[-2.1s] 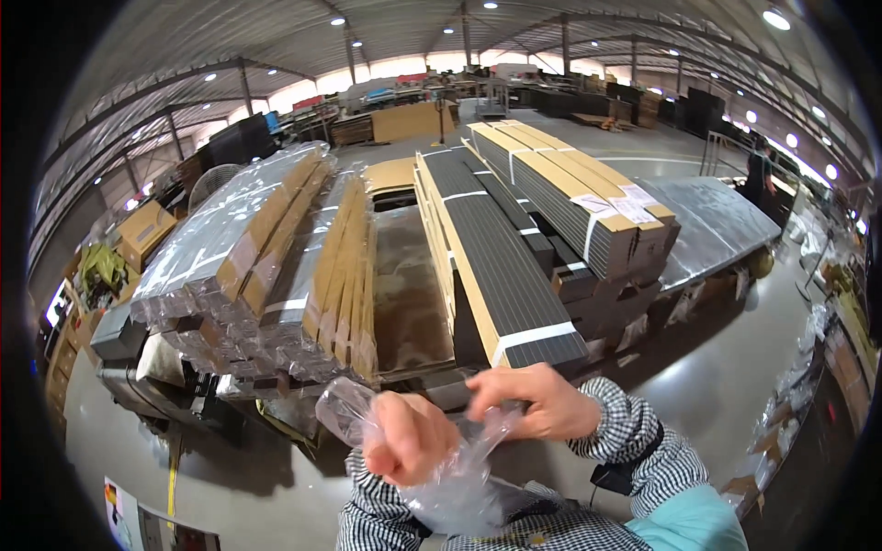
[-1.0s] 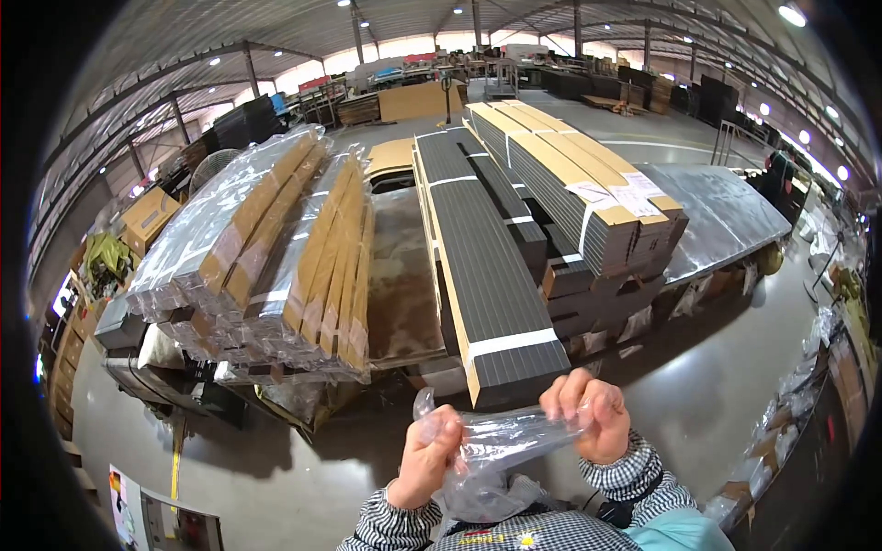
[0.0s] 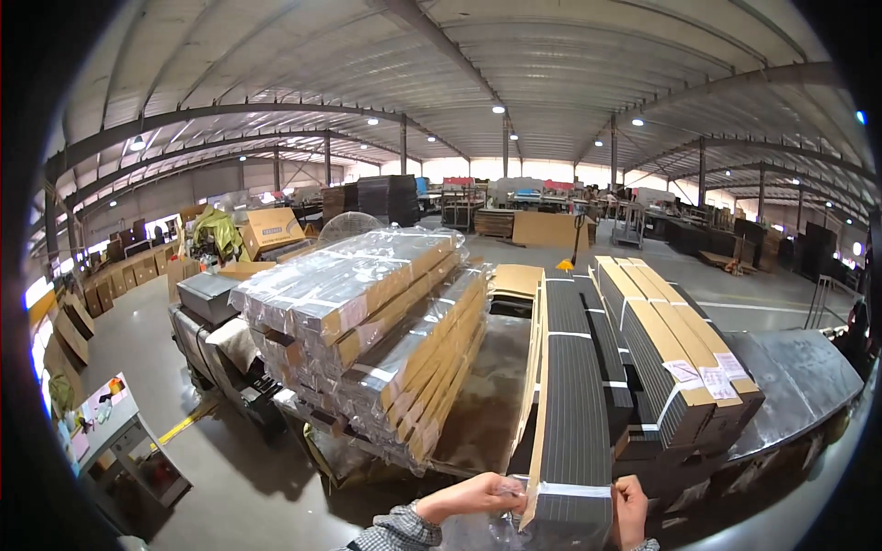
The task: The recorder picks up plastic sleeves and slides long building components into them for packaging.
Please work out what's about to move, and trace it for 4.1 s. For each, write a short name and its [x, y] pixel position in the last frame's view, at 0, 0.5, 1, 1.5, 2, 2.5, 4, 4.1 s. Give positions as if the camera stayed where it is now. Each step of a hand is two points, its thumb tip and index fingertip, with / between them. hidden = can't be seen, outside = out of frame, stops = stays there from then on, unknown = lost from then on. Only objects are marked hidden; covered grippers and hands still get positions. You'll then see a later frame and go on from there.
strapped bundle of long dark panels: [572, 399] [558, 425] [585, 357] [488, 535] [550, 455] [473, 333] [414, 312] [414, 312]
clear plastic sleeve: [558, 523] [556, 498] [544, 517] [487, 530] [503, 457] [475, 333] [414, 312] [414, 312]
clear plastic sleeve: hidden hidden hidden hidden hidden [349, 497] [370, 477] [377, 479]
left hand: [520, 497]/[521, 502] [520, 456]/[517, 460] [507, 522]/[500, 508] [463, 541]/[470, 529] [378, 470]/[400, 475] [326, 448]/[331, 442] [358, 440]/[361, 418] [360, 440]/[363, 419]
right hand: [615, 483]/[613, 489] [604, 457]/[597, 466] [568, 522]/[573, 512] [527, 521]/[524, 519] [459, 532]/[468, 516] [480, 390]/[497, 378] [482, 485]/[494, 461] [458, 499]/[471, 468]

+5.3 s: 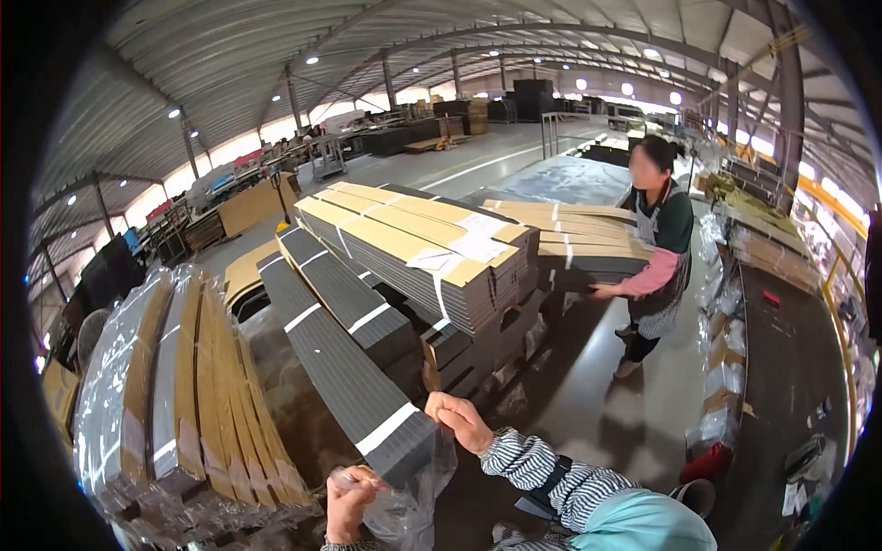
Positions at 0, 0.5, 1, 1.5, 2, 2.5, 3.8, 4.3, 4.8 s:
strapped bundle of long dark panels: [338, 365] [336, 369] [354, 405] [324, 430] [413, 514] [338, 511] [142, 384] stops
strapped bundle of long dark panels: [345, 287] [345, 287] [345, 287] [345, 287] [345, 287] [345, 287] [325, 298] [377, 349] [377, 349]
clear plastic sleeve: [411, 489] [397, 472] [430, 499] [426, 528] [410, 511] [323, 504] [142, 384] stops
clear plastic sleeve: hidden hidden hidden hidden hidden hidden outside outside [472, 529]
left hand: [369, 484]/[375, 484] [341, 457]/[348, 464] [357, 473]/[371, 493] [385, 521]/[366, 508] [387, 540]/[383, 528] outside [253, 548]/[253, 540] [280, 534]/[282, 518] [412, 502]/[427, 510]
right hand: [438, 412]/[439, 420] [403, 400]/[404, 401] [422, 428]/[425, 438] [418, 472]/[410, 465] [425, 477]/[422, 475] outside/[391, 525] [368, 346]/[370, 305] [391, 549]/[374, 532] [520, 478]/[533, 493]

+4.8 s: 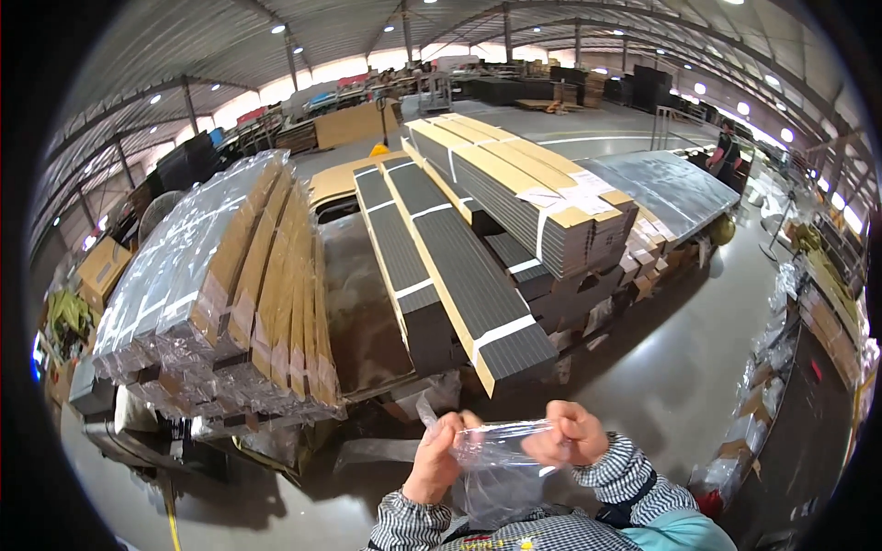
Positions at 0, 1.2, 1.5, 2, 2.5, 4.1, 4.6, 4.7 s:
strapped bundle of long dark panels: [462, 269] [451, 276] [446, 236] [434, 393] [410, 491] [114, 314] [133, 272] [133, 272]
strapped bundle of long dark panels: [397, 248] [397, 248] [397, 248] [397, 248] [397, 248] [397, 248] [414, 232] [406, 237]
clear plastic sleeve: [499, 461] [486, 344] [478, 378] [440, 416] [407, 481] [116, 313] [133, 272] [133, 272]
clear plastic sleeve: hidden hidden hidden hidden hidden [129, 451] [221, 446] [276, 429]
left hand: [451, 418]/[459, 432] [462, 354]/[472, 358] [472, 393]/[481, 402] [430, 457]/[401, 439] [383, 515]/[381, 513] [110, 394]/[114, 391] [240, 418]/[263, 421] [250, 394]/[280, 384]
right hand: [565, 421]/[569, 441] [489, 317]/[481, 308] [502, 351]/[494, 342] [487, 406]/[476, 393] [421, 458]/[414, 443] [108, 307]/[101, 291] [394, 291]/[413, 265] [404, 312]/[420, 270]

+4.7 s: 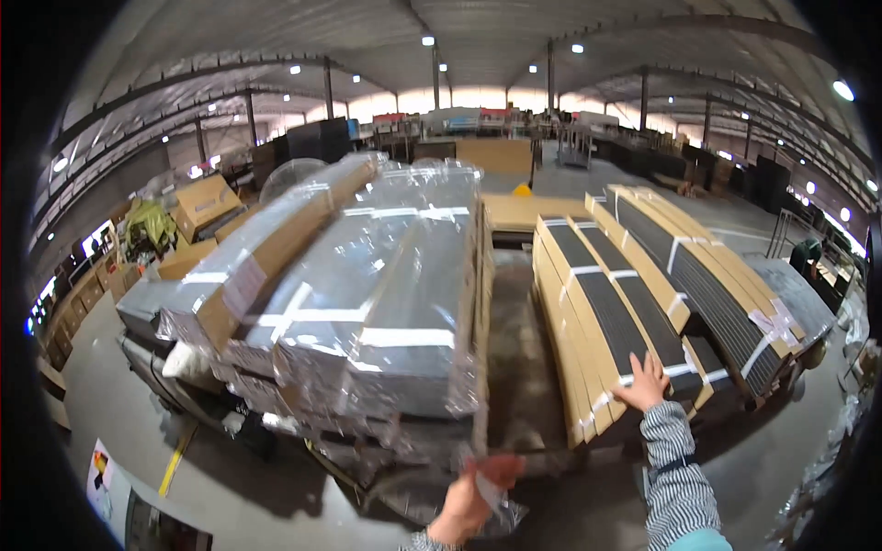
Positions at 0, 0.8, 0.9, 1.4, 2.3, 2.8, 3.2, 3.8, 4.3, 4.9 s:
strapped bundle of long dark panels: [606, 306] [630, 366] [630, 366] [630, 366] [630, 360] [636, 380] [620, 374] [613, 492] [601, 513] [613, 299]
clear plastic sleeve: [493, 507] [602, 530] [613, 542] [634, 512] [649, 465] [665, 480] [640, 486] [622, 518] [610, 507] [624, 312]
left hand: [468, 461]/[507, 454] [564, 528]/[564, 524] [573, 524]/[578, 527] [624, 506]/[623, 504] [629, 450]/[629, 451] [642, 457]/[639, 459] [611, 475]/[610, 486] [590, 507]/[582, 493] [594, 526]/[583, 532] [417, 540]/[385, 496]
right hand: [615, 390]/[638, 352] [646, 516]/[640, 518] [669, 523]/[660, 536] [675, 498]/[672, 498] [673, 440]/[670, 443] [683, 436]/[678, 439] [646, 453]/[637, 456] [641, 471]/[641, 467] [637, 495]/[645, 479] [565, 488]/[569, 451]

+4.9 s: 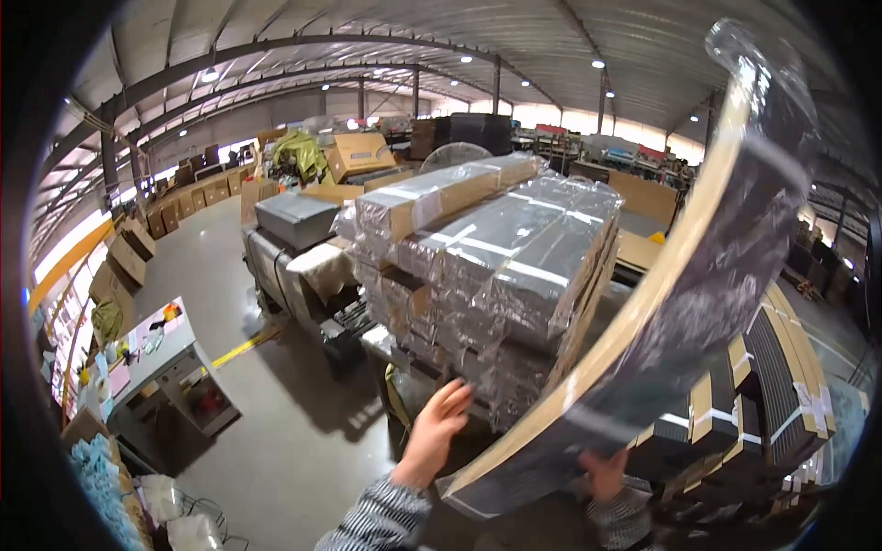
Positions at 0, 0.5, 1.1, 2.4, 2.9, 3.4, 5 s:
strapped bundle of long dark panels: [682, 324] [483, 214] hidden hidden hidden hidden hidden
clear plastic sleeve: [682, 324] [494, 207] hidden hidden hidden hidden hidden
left hand: [467, 423]/[463, 384] [391, 310]/[394, 306] [566, 498]/[567, 497] unknown
right hand: [587, 453]/[604, 426] [565, 157]/[557, 172] [673, 482]/[682, 469] unknown

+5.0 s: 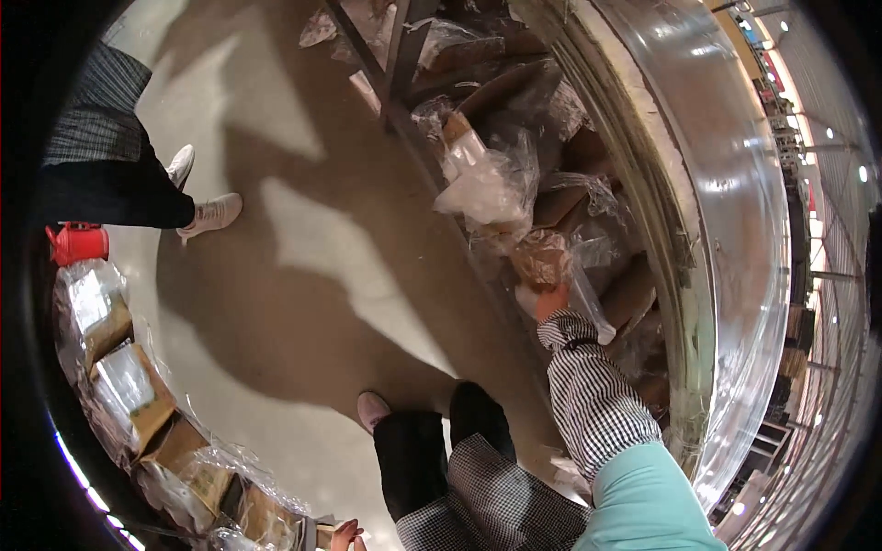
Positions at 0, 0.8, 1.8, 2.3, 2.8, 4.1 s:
folded stack of plastic sleeves: [551, 282] [564, 413] hidden hidden hidden hidden
left hand: [357, 538]/[355, 525] outside unknown
right hand: [549, 288]/[544, 277] [554, 442]/[555, 426] unknown

